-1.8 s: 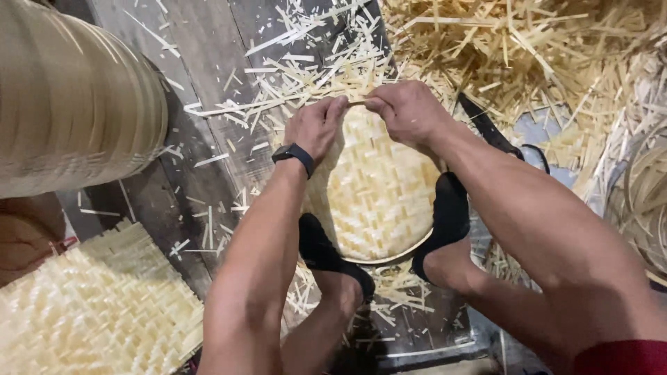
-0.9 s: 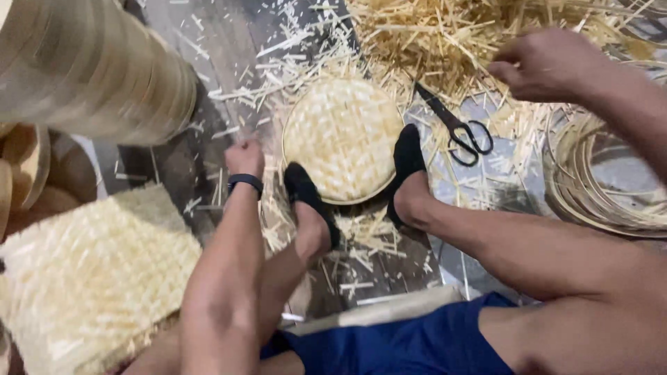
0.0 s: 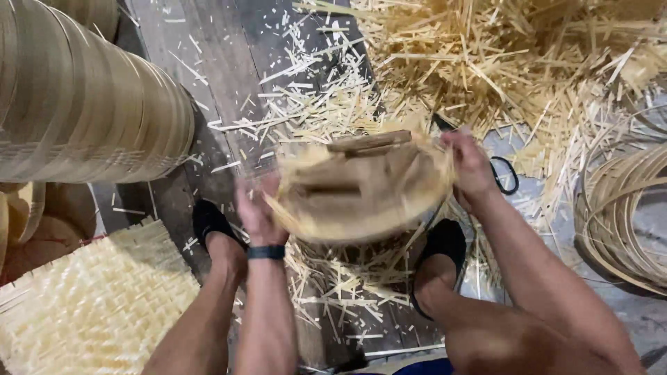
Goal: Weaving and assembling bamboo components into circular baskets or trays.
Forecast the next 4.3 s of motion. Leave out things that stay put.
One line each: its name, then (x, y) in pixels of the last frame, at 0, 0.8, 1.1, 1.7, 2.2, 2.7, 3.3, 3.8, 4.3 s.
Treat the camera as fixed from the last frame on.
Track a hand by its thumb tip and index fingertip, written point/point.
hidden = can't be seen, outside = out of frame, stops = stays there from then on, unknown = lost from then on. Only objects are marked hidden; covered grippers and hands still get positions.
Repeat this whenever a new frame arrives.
round woven bamboo tray: (363, 203) (359, 185) (356, 187) (358, 186) (363, 188) (362, 188) (364, 192) (362, 193) (362, 198)
round wooden mold: (360, 179) (359, 185) (357, 187) (358, 187) (363, 189) (362, 189) (364, 192) (362, 194) (363, 198)
large black scissors: (482, 158) (476, 174) (452, 179) (415, 142) (428, 156) (437, 156) (409, 140) (404, 137) (408, 146)
left hand: (239, 178)/(278, 175) (399, 184)/(354, 151) (395, 190)/(368, 155) (397, 198)/(372, 157) (400, 216)/(387, 168) (399, 214)/(386, 166) (388, 229)/(396, 180) (405, 205)/(363, 175) (398, 231)/(373, 184)
right hand: (478, 124)/(443, 125) (480, 206)/(491, 195) (457, 199)/(482, 195) (434, 161)/(452, 144) (435, 176)/(468, 155) (445, 176)/(479, 163) (434, 161)/(453, 142) (428, 158)/(441, 133) (430, 162)/(446, 149)

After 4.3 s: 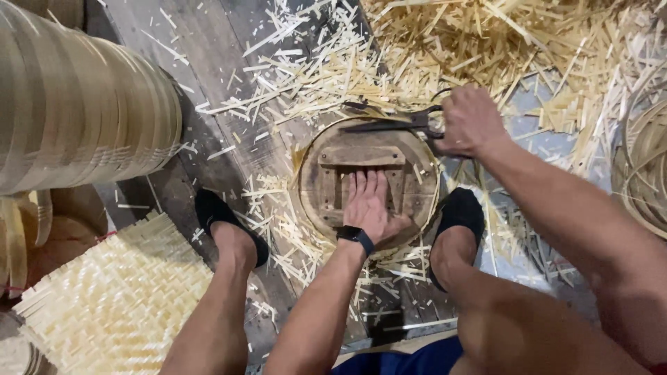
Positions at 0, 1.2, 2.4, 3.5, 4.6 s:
round woven bamboo tray: (367, 183) (355, 189) (353, 187) (361, 185) (365, 199)
round wooden mold: (367, 184) (355, 189) (353, 187) (361, 185) (365, 199)
large black scissors: (415, 122) (430, 130) (433, 130) (411, 129) (473, 97)
left hand: (407, 218)/(378, 168) (399, 202)/(360, 152) (406, 184)/(356, 167) (401, 228)/(381, 179) (375, 207)/(371, 206)
right hand: (441, 137)/(459, 121) (463, 137)/(477, 126) (458, 153)/(481, 130) (431, 140)/(461, 126) (478, 122)/(516, 108)

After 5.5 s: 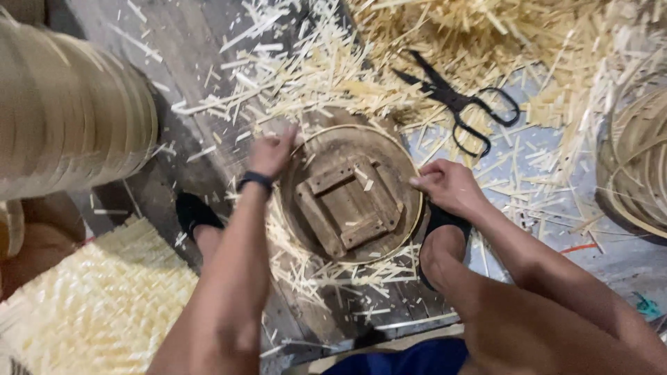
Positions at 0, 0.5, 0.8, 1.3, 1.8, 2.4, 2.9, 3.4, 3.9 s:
round woven bamboo tray: (350, 194) (345, 197) (347, 193) (345, 168) (340, 174) (251, 175) (300, 184) (336, 191) (342, 187)
round wooden mold: (350, 195) (346, 197) (349, 192) (347, 166) (341, 174) (454, 183) (399, 179) hidden hidden
large black scissors: (456, 102) (456, 102) (456, 102) (456, 102) (456, 102) (456, 102) (456, 102) (454, 104) (472, 133)
left hand: (292, 133)/(288, 155) (283, 178)/(280, 180) (293, 227)/(294, 229) (331, 234)/(326, 236) (300, 223)/(292, 224) (172, 203)/(187, 195) (203, 162)/(220, 159) (294, 150)/(280, 136) (373, 275)/(388, 235)
right hand: (412, 182)/(425, 177) (409, 198)/(415, 193) (410, 198)/(414, 187) (412, 190)/(418, 189) (335, 190)/(341, 161) (497, 153)/(447, 144) (435, 160)/(401, 169) (475, 144)/(496, 119) (476, 159)/(504, 143)

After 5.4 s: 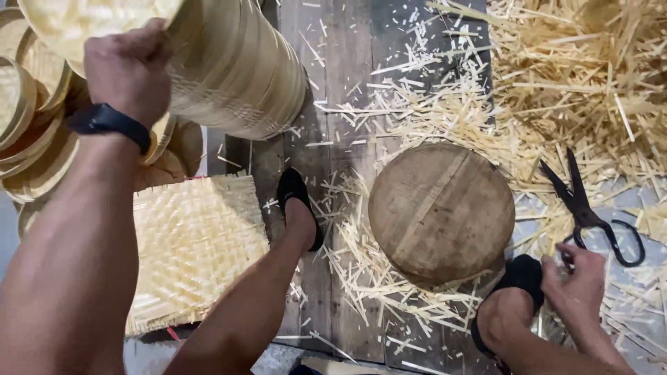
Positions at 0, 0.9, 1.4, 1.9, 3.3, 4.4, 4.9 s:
round wooden mold: (441, 213) (441, 213) (444, 209) (426, 198) hidden hidden hidden
woven bamboo mat: (182, 253) (182, 253) (179, 250) (178, 231) (420, 189) stops
left hand: (273, 168)/(281, 137) (238, 167)/(207, 143) (220, 275)/(211, 290) (159, 280)/(162, 284) (364, 212)/(354, 208) (361, 207)/(353, 202) (362, 204)/(332, 181)
right hand: (547, 257)/(563, 251) (509, 261)/(516, 253) (495, 238)/(493, 252) (483, 244)/(478, 258) (424, 229)/(423, 199) outside outside

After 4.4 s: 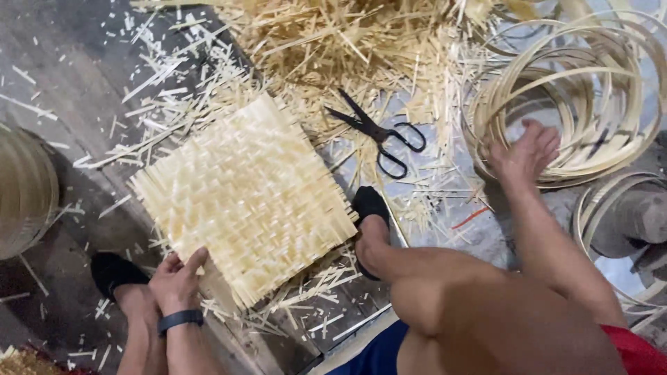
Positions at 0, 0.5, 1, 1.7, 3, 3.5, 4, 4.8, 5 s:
thin bamboo hoop: hidden (600, 100) (386, 115) (258, 159) (235, 184) (249, 190) (260, 189) (262, 195) (270, 202)
left hand: (202, 254)/(192, 255) (196, 252)/(146, 255) (240, 135)/(257, 118) (113, 210)/(137, 240) (145, 240)/(153, 234) (190, 241)/(179, 235) (208, 241)/(197, 236) (196, 200)/(178, 191) (208, 148)/(203, 140)
right hand: (489, 138)/(529, 118) (662, 113)/outside unknown

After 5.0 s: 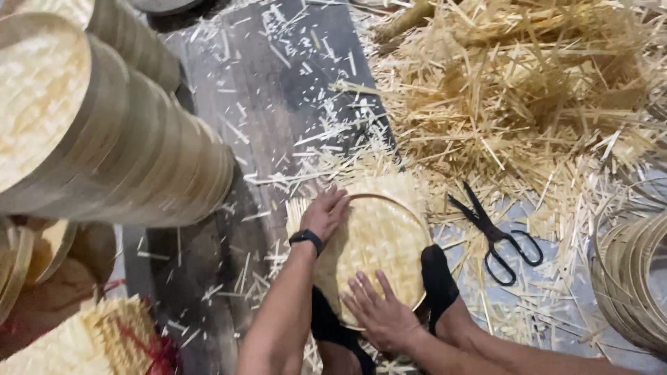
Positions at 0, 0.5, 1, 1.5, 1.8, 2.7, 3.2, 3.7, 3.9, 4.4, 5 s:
round wooden mold: hidden hidden hidden hidden hidden hidden (369, 279) (369, 269) (364, 249) (366, 245) (366, 252)
large black scissors: (493, 233) (493, 233) (493, 233) (493, 233) (493, 233) (493, 233) (493, 233) (468, 239) (469, 241) (429, 215) (424, 214)
woven bamboo mat: (365, 250) (363, 262) (358, 250) (352, 256) (331, 238) (347, 243) (363, 279) (361, 271) (357, 252) (359, 249) (359, 256)
thin bamboo hoop: (372, 260) (361, 270) (358, 254) (351, 257) (331, 240) (347, 243) (363, 279) (361, 271) (357, 252) (359, 249) (359, 256)
left hand: (348, 199)/(342, 191) (342, 202)/(339, 203) (335, 190)/(331, 200) (294, 214)/(291, 226) (266, 222)/(258, 226) (260, 263)/(277, 255) (296, 253)/(295, 251) (398, 242)/(348, 227) (402, 250)/(371, 215) (403, 253)/(377, 211) (393, 282)/(394, 237)
right hand: (361, 327)/(344, 289) (353, 212)/(352, 194) (374, 184)/(378, 190) (383, 190)/(386, 204) (436, 151)/(437, 157) (439, 218)/(423, 226) (452, 245)/(445, 243) (477, 269)/(491, 251) (477, 267)/(483, 255) (441, 238)/(466, 224) (445, 235)/(458, 225)

